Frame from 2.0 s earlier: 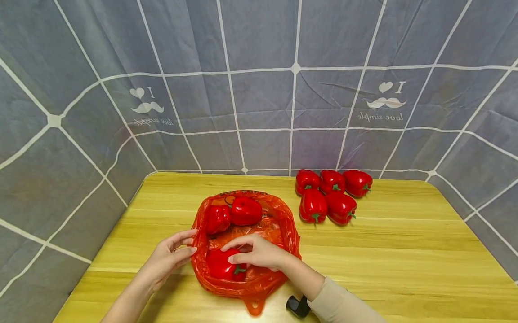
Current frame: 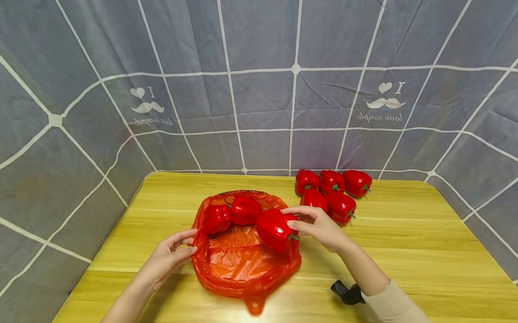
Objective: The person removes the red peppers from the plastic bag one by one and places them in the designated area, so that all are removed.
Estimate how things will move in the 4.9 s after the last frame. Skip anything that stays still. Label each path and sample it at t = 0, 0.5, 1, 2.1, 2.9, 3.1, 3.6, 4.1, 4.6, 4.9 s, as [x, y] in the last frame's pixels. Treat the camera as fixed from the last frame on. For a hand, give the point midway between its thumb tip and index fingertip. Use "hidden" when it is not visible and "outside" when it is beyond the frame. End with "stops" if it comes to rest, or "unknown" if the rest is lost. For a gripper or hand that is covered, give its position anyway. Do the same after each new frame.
red bell pepper: [275, 230] [291, 223] [310, 219] [351, 222] [371, 221] [375, 221] [377, 224] [373, 220] [369, 210] [368, 208]
right hand: [282, 219] [300, 214] [320, 212] [363, 213] [386, 216] [391, 217] [390, 219] [386, 214] [381, 202] [379, 200]

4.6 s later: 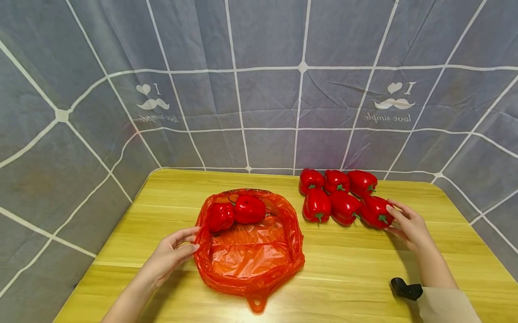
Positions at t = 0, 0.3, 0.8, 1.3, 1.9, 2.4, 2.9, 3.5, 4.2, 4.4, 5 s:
right hand: [387, 204] [385, 202] [383, 200] [390, 199] [392, 188] [366, 175] [323, 175] [276, 177] [253, 188] [251, 191] [248, 198]

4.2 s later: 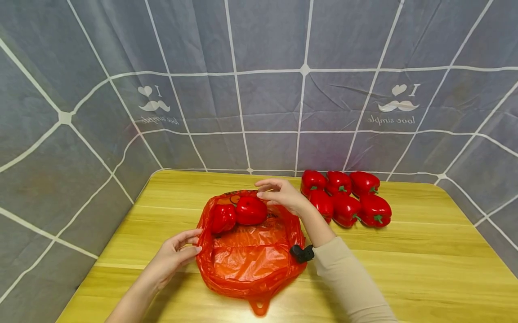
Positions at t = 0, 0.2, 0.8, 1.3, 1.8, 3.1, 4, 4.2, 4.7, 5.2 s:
red bell pepper: [251, 211] [251, 211] [251, 210] [252, 214] [250, 218] [250, 216] [261, 213] [266, 213] [287, 216] [316, 220]
right hand: [255, 191] [252, 194] [249, 200] [248, 209] [245, 216] [243, 215] [256, 210] [262, 210] [284, 213] [312, 216]

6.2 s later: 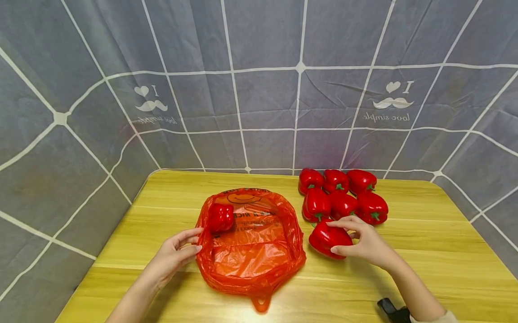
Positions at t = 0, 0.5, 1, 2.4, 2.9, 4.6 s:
right hand: [326, 237] [327, 239] [325, 239] [326, 236] [328, 235] [262, 205]

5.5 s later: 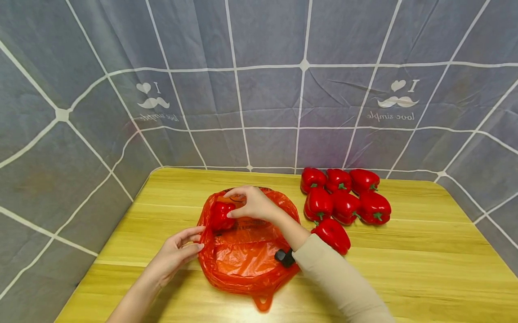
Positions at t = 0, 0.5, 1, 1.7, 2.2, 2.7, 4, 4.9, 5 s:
red bell pepper: [223, 215] [223, 216] [223, 216] [226, 218] [227, 218] [228, 218] [243, 208] [262, 207] [264, 206]
right hand: [222, 208] [217, 213] [219, 214] [220, 217] [222, 216] [224, 216] [244, 205] [267, 203] [269, 204]

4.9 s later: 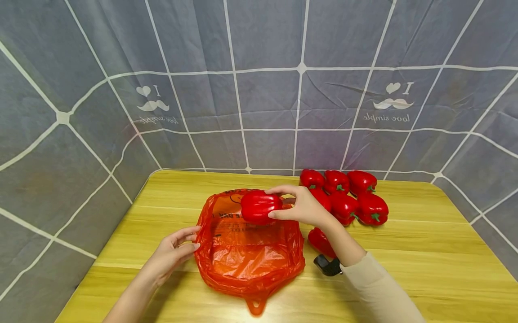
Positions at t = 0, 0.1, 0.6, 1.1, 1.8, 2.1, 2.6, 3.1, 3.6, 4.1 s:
red bell pepper: [261, 207] [263, 207] [277, 208] [295, 210] [321, 212] [332, 215] [349, 218] [364, 223] [372, 227] [375, 233]
right hand: [266, 204] [268, 204] [282, 206] [302, 209] [329, 211] [343, 214] [361, 217] [375, 221] [384, 225] [387, 231]

